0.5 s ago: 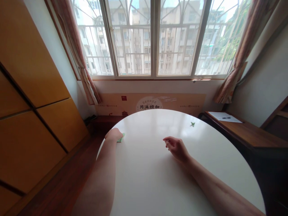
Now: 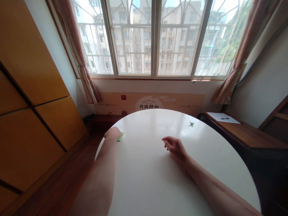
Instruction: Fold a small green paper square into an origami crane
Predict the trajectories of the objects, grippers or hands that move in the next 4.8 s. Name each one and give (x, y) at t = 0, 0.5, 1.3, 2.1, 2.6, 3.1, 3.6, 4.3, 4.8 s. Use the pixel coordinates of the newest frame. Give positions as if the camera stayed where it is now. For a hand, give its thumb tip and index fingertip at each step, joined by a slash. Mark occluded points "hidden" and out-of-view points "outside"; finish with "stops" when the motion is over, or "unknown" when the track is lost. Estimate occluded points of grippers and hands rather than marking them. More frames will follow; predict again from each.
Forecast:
small green paper square: (121, 136) (122, 129) (159, 133) (167, 135) (167, 134) (168, 136) (168, 138) (167, 138) (163, 132)
left hand: (126, 126)/(123, 123) (124, 122)/(122, 120) (155, 129)/(156, 130) (162, 136)/(161, 136) (160, 135)/(160, 136) (160, 134)/(160, 136) (162, 135)/(162, 135) (164, 138)/(163, 137) (161, 134)/(161, 132)
right hand: (165, 141)/(161, 141) (164, 141)/(161, 142) (163, 137)/(161, 137) (168, 132)/(167, 132) (170, 133)/(169, 134) (170, 135)/(171, 137) (168, 136)/(168, 138) (167, 137)/(168, 139) (170, 137)/(169, 129)

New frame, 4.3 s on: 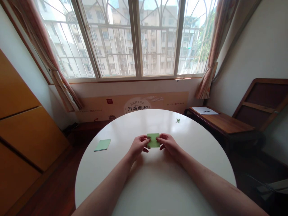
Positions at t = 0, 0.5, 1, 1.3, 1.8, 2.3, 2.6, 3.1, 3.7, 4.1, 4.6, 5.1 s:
small green paper square: (153, 140) (149, 134) (153, 136) (154, 136) (157, 138) (158, 140) (157, 142) (158, 143) (163, 148) stops
left hand: (152, 140)/(152, 139) (149, 136)/(149, 134) (154, 139)/(154, 138) (155, 139)/(155, 141) (158, 141)/(157, 146) (152, 136)/(152, 138) (155, 138)/(154, 139) (158, 140)/(155, 142) (154, 142)/(155, 140) (156, 145)/(156, 144) stops
right hand: (155, 138)/(157, 140) (157, 138)/(156, 130) (154, 142)/(152, 135) (154, 143)/(152, 134) (156, 138)/(155, 132) (157, 139)/(157, 126) (155, 143)/(155, 127) (157, 138)/(157, 140) (159, 141)/(160, 144) (158, 143)/(159, 145) stops

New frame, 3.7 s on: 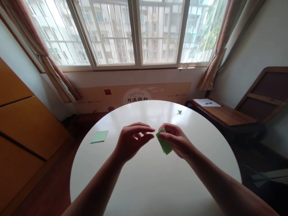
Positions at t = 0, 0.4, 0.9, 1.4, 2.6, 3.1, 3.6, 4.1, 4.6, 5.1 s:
small green paper square: (164, 142) (165, 143) (166, 143) (166, 143) (162, 139) (162, 139) (155, 126) (160, 126) (155, 138) (156, 139)
left hand: (153, 135)/(155, 133) (156, 139)/(156, 138) (156, 139)/(158, 139) (155, 139)/(158, 139) (156, 134)/(155, 137) (156, 134)/(156, 137) (149, 125)/(149, 128) (157, 139)/(157, 141) (157, 135)/(156, 135) (157, 134)/(155, 137)
right hand: (160, 135)/(160, 137) (159, 137)/(159, 139) (159, 137)/(160, 139) (159, 137)/(160, 140) (161, 129)/(163, 132) (161, 128)/(161, 130) (155, 132)/(154, 130) (162, 126)/(163, 128) (155, 138)/(156, 139) (158, 133)/(158, 134)

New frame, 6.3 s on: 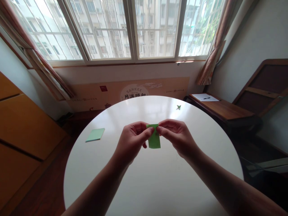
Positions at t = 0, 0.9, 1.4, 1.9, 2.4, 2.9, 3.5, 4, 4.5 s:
small green paper square: (154, 136) (155, 135) (154, 136) (155, 134) (154, 139) (148, 145) (149, 135) (153, 135) (151, 136)
left hand: (156, 131)/(154, 133) (152, 127)/(152, 129) (150, 124)/(150, 128) (154, 128)/(152, 131) (154, 132)/(151, 135) (151, 139)/(148, 140) (150, 138)/(149, 130) (149, 137)/(151, 131) (144, 136)/(147, 136)
right hand: (156, 130)/(156, 128) (157, 127)/(158, 131) (157, 127)/(158, 131) (156, 126)/(156, 128) (153, 132)/(153, 134) (150, 135)/(149, 130) (155, 128)/(154, 124) (155, 130)/(154, 129) (157, 137)/(156, 138)

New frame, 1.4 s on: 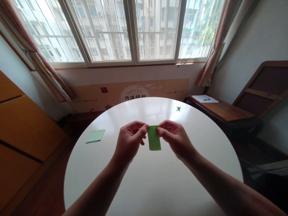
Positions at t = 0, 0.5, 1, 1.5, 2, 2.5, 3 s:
small green paper square: (154, 138) (155, 135) (154, 140) (148, 147) (149, 136) (153, 137) (151, 138)
left hand: (150, 126)/(149, 130) (154, 130)/(152, 132) (154, 134)/(151, 137) (151, 141)/(148, 142) (150, 139)/(149, 132) (149, 138)/(151, 132) (145, 138)/(147, 137)
right hand: (156, 129)/(158, 133) (156, 128)/(156, 130) (153, 134)/(153, 136) (150, 137)/(150, 131) (155, 130)/(154, 125) (155, 131)/(154, 131) (157, 138)/(156, 139)

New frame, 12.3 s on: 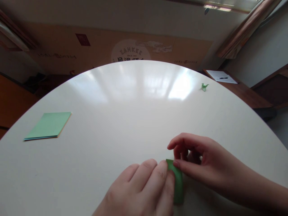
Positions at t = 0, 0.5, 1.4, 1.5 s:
small green paper square: (176, 182) (175, 189) (169, 189) (170, 188)
left hand: (168, 191)/(169, 177) (174, 173)/(172, 175) stops
right hand: (176, 162)/(169, 156) (173, 164)/(170, 151) (167, 168)/(176, 175) (168, 167)/(175, 173)

